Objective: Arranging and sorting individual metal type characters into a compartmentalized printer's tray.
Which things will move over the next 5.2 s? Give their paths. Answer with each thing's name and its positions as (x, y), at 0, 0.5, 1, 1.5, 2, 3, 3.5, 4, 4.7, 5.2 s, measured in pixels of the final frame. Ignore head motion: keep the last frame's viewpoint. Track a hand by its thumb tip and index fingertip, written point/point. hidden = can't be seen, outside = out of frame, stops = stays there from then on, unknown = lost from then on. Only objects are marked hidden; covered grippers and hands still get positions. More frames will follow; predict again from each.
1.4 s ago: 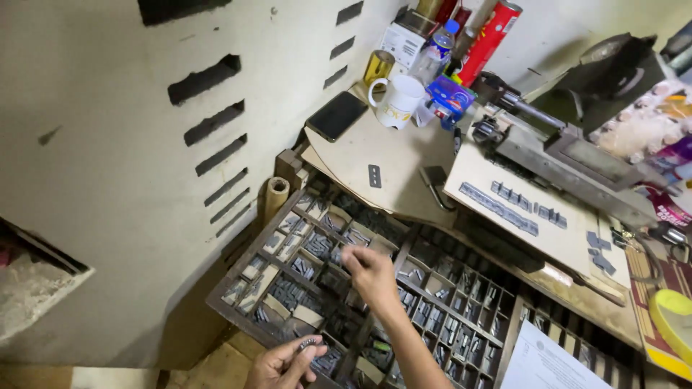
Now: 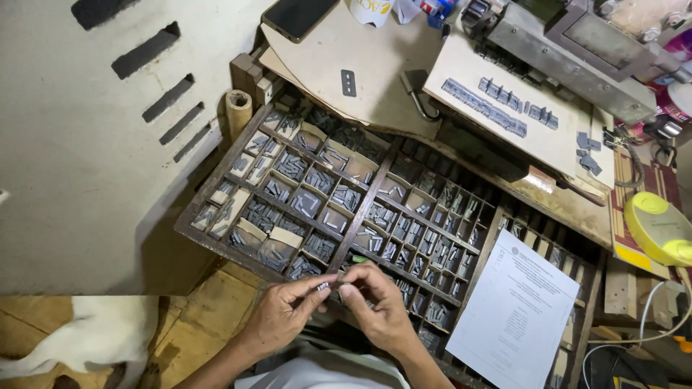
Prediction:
small stack of metal type: (323, 286) (299, 274) (315, 286) (326, 293) (339, 301) (311, 285) (307, 281) (353, 340) (329, 297) (337, 294)
single metal type piece: hidden hidden hidden hidden hidden (460, 231) (448, 261) hidden hidden hidden
left hand: (326, 293)/(336, 274) (306, 283)/(317, 271) (318, 296)/(328, 278) (327, 301)/(339, 285) (336, 309)/(346, 288) (318, 291)/(328, 283) (313, 287)/(322, 279) (354, 341)/(370, 326) (329, 308)/(340, 283) (329, 314)/(337, 278)
right hand: (345, 289)/(339, 288) (399, 287)/(396, 278) (434, 273)/(432, 262) (434, 269)/(434, 252) (344, 309)/(340, 292) (457, 235)/(479, 214) (444, 268)/(479, 245) (323, 276)/(320, 274) (343, 303)/(332, 290) (347, 287)/(342, 288)

